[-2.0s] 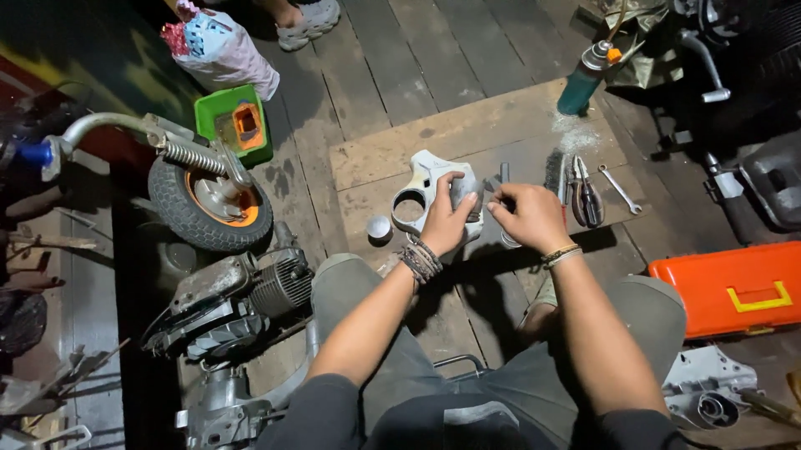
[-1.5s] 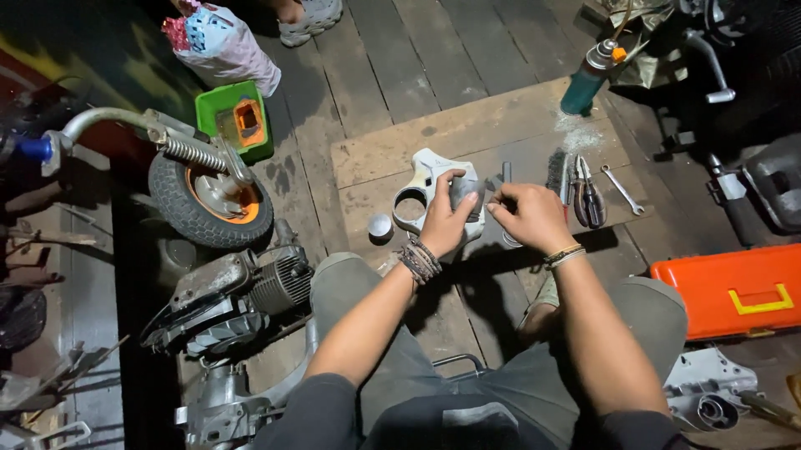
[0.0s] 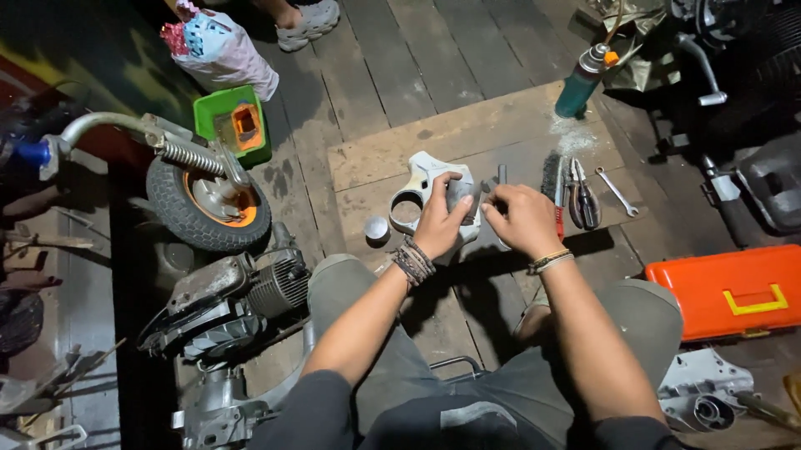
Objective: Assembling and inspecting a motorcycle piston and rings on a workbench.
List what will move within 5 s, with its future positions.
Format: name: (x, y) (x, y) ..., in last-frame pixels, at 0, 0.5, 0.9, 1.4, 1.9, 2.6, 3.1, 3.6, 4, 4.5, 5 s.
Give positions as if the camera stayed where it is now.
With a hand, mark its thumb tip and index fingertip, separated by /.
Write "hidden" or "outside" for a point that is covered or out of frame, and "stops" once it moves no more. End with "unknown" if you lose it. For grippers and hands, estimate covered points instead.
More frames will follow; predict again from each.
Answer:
left hand: (470, 194)/(460, 173) (467, 193)/(457, 174) (468, 194)/(457, 173) (469, 194)/(458, 174) (470, 192)/(459, 169) (471, 194)/(459, 173) (468, 195)/(458, 176) (470, 198)/(455, 175) (471, 196)/(459, 171) (472, 194)/(459, 167) (480, 201)/(454, 158)

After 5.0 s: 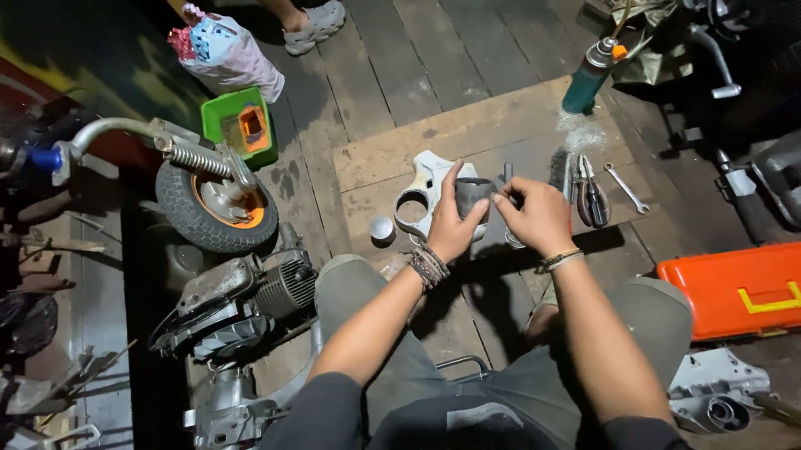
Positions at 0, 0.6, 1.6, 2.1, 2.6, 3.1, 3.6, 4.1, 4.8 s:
grey metal piston: (473, 198) (473, 196) (468, 195) (462, 189) (463, 187) (466, 190) (468, 192) (454, 184) (460, 188)
small dark piece of sandpaper: (506, 193) (502, 193) (498, 193) (496, 192) (495, 187) (494, 187) stops
left hand: (485, 202)/(458, 157) (482, 195)/(464, 158) (478, 193)/(466, 163) (469, 183)/(458, 160) (452, 173)/(464, 157) (460, 179)/(463, 155) (463, 182)/(462, 159) (435, 167)/(472, 166) (448, 172)/(465, 155)
right hand: (498, 201)/(503, 202) (493, 202)/(503, 203) (491, 203)/(494, 203) (495, 201)/(500, 198) (498, 188)/(499, 184) (496, 195)/(500, 190) (497, 195)/(499, 190) (502, 185)/(503, 183) (496, 200)/(489, 193)

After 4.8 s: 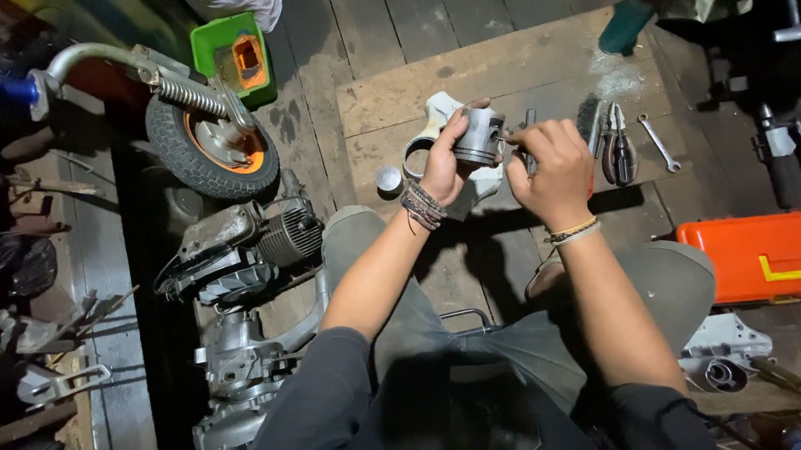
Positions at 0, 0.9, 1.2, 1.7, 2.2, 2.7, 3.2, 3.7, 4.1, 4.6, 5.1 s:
left hand: (466, 117)/(487, 97) (487, 133)/(487, 106) (483, 133)/(483, 107) (487, 135)/(484, 107) (476, 131)/(483, 113) (454, 108)/(493, 109) (458, 116)/(485, 93) (465, 123)/(476, 100) (477, 130)/(485, 102) (487, 133)/(486, 105) (488, 133)/(483, 107)
right hand: (519, 151)/(511, 143) (515, 157)/(518, 149) (520, 154)/(525, 149) (518, 155)/(524, 149) (513, 152)/(518, 147) (522, 146)/(518, 130) (506, 156)/(499, 148) (509, 164)/(507, 155) (512, 158)/(510, 153) (517, 150)/(515, 147) (512, 147)/(512, 145)

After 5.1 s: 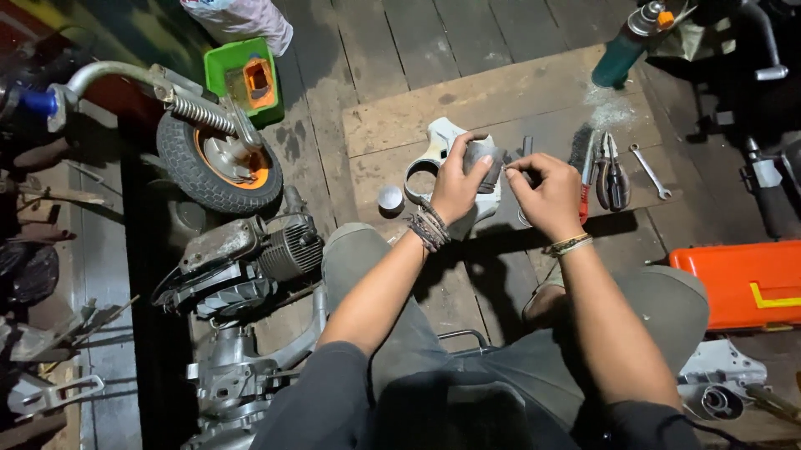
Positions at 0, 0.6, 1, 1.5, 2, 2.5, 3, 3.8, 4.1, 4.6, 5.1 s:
right hand: (512, 170)/(512, 168) (509, 177)/(510, 173) (505, 177)/(505, 173) (506, 178)/(506, 172) (507, 181)/(505, 177) (504, 181)/(504, 177) (505, 179)/(506, 176) (500, 183)/(499, 179) (507, 179)/(506, 175) stops

